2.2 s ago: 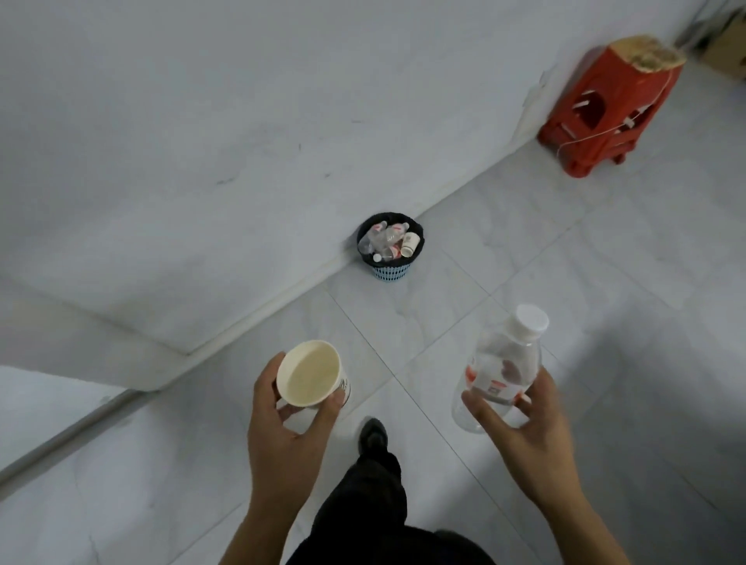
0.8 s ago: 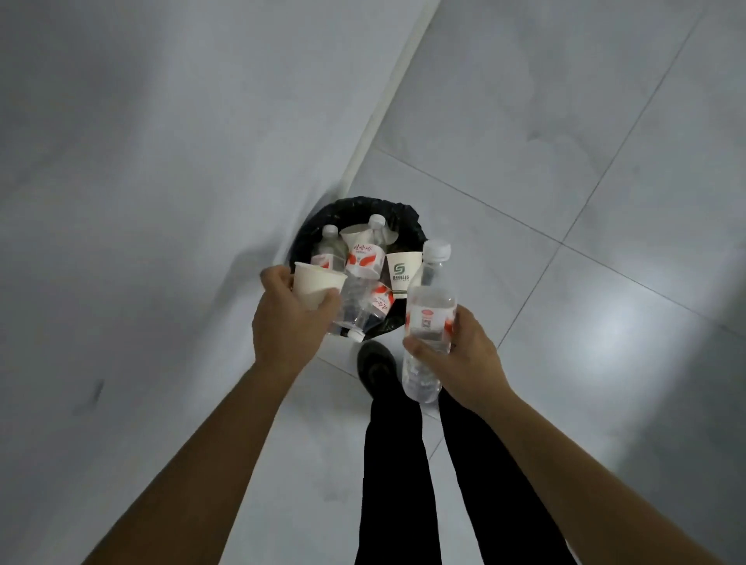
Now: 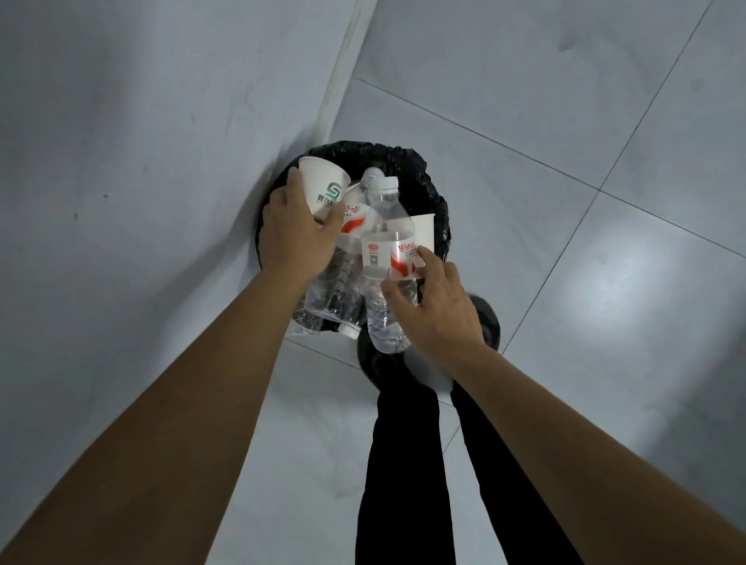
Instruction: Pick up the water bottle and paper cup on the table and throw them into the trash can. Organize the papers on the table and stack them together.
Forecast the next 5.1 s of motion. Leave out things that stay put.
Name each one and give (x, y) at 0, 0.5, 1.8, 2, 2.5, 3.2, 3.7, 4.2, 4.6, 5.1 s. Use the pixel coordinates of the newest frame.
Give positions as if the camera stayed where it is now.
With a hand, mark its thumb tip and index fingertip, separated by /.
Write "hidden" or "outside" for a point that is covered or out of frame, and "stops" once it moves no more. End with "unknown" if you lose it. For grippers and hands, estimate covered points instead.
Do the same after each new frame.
white paper cup: (323, 186) (307, 196) hidden hidden hidden hidden hidden hidden hidden hidden
clear water bottle with red and white label: (388, 263) (391, 282) hidden hidden hidden hidden hidden hidden hidden hidden
left hand: (340, 202)/(294, 170) (265, 350)/(243, 315) unknown
right hand: (386, 279)/(417, 246) (472, 342)/(498, 285) unknown

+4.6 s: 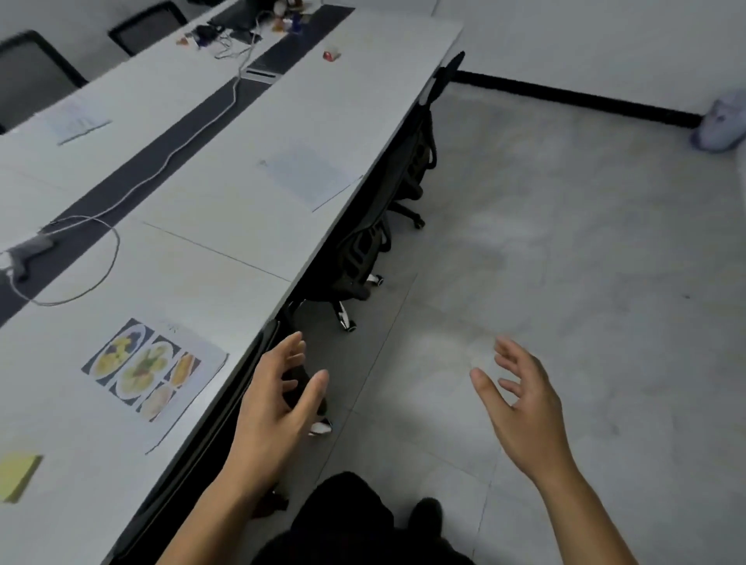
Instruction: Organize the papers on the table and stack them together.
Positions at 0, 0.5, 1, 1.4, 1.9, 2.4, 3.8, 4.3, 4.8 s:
text document with yellow binder clip: (309, 175) (309, 175) (309, 175) (298, 179) (274, 214) (236, 273) (258, 262) (267, 258) (222, 218)
papers with food photos: (149, 373) (149, 373) (149, 373) (149, 373) (149, 373) (149, 373) (206, 335) (198, 349) (134, 312)
left hand: (321, 376)/(305, 334) (310, 200)/(295, 184) (313, 177)/(294, 183) (313, 187)/(305, 202) (288, 226)/(275, 232) (194, 308)/(185, 322) (213, 343)/(186, 382) (237, 363)/(237, 378) (172, 334)/(157, 334)
right hand: (477, 374)/(494, 339) (402, 188)/(410, 169) (350, 149)/(353, 143) (326, 171)/(326, 164) (293, 190)/(300, 199) (260, 253)/(257, 255) (278, 249)/(279, 248) (287, 249)/(289, 247) (251, 195)/(244, 198)

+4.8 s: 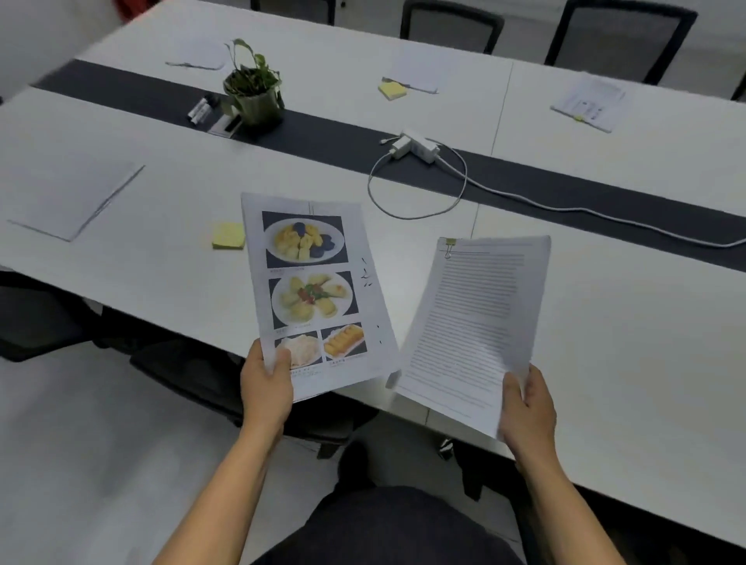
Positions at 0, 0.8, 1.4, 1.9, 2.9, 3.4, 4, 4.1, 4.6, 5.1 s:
text document with yellow binder clip: (476, 330) (77, 322) outside outside outside outside outside outside outside outside
papers with food photos: (315, 296) outside outside outside outside outside hidden hidden hidden hidden
left hand: (283, 350)/(285, 333) outside outside outside outside outside outside outside outside outside
right hand: (512, 372)/(509, 357) (106, 367)/(99, 362) outside outside outside outside outside outside outside outside

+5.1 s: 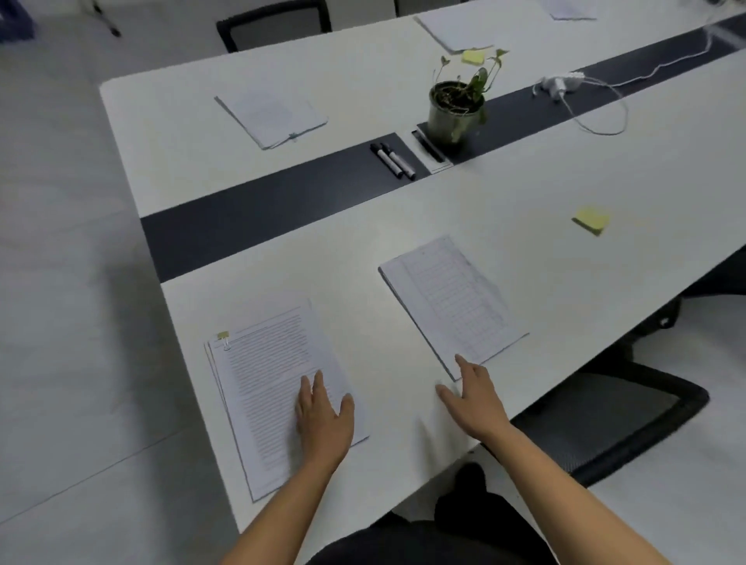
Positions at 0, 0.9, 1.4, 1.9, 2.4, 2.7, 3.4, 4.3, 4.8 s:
papers with printed grid table: (451, 303) (451, 303) (461, 286) (476, 293) (432, 309) (365, 360) (292, 391) stops
yellow sticky note pad: (591, 219) (591, 219) (568, 243) (555, 295) (507, 307) (416, 356) (341, 384) (400, 358) (403, 360)
left hand: (346, 392)/(315, 370) (493, 319)/(455, 303) (492, 316)/(442, 296) (479, 329)/(465, 321) (446, 362)/(418, 347) (350, 415)/(334, 395) (258, 441)/(229, 431) (295, 446)/(258, 427) (263, 474)/(230, 459)
right hand: (438, 384)/(459, 353) (570, 252)/(586, 229) (561, 252)/(566, 236) (552, 293)/(562, 287) (516, 294)/(501, 303) (424, 343)/(415, 349) (350, 374)/(347, 385) (391, 391)/(395, 356) (403, 400)/(404, 368)

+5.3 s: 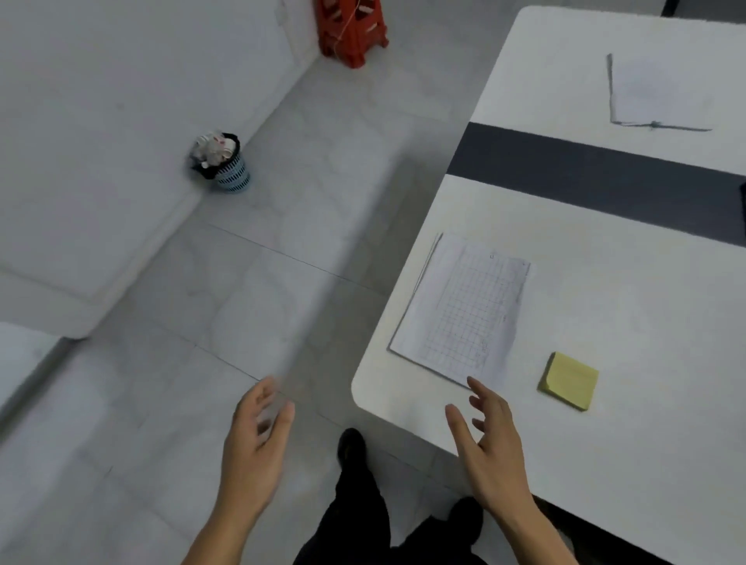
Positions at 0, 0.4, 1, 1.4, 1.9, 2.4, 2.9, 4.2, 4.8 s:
left hand: (288, 406)/(274, 376) (151, 306)/(142, 286) (235, 133)/(234, 116) (262, 5)/outside outside outside outside outside outside
right hand: (452, 408)/(467, 376) (298, 295)/(313, 266) (324, 157)/(353, 151) (340, 6)/outside outside outside outside outside outside

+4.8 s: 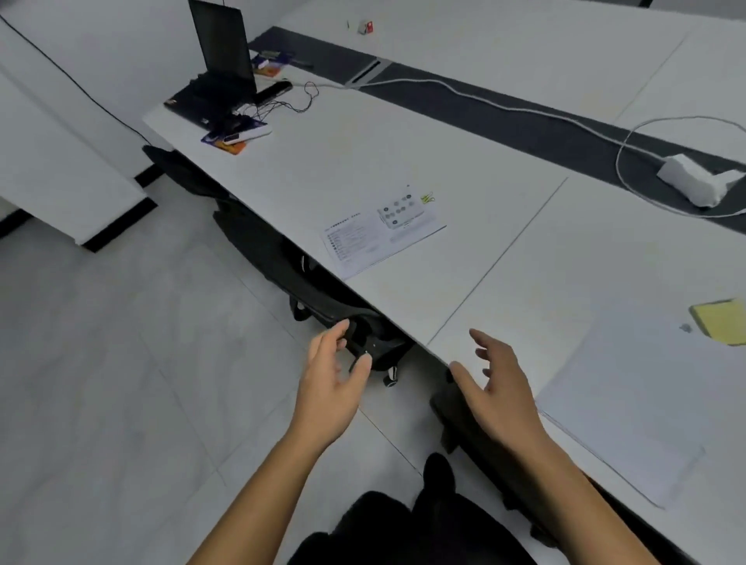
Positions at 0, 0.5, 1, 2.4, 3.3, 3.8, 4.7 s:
diagram document with yellow binder clip: (380, 230) (380, 230) (396, 245) (483, 315) (470, 302) (493, 297) (600, 405)
blank paper stack with teal clip: (635, 396) (635, 396) (635, 396) (566, 370) (548, 378) (594, 397) outside
left hand: (365, 353)/(349, 318) (384, 231)/(370, 206) (410, 247)/(390, 210) (467, 312)/(445, 294) (429, 303)/(439, 287) (448, 289)/(462, 271) (531, 370)/(555, 358)
right hand: (456, 364)/(471, 330) (435, 301)/(464, 291) (428, 304)/(463, 290) (546, 405)/(582, 439) (551, 412)/(536, 415) (594, 442)/(590, 435) outside

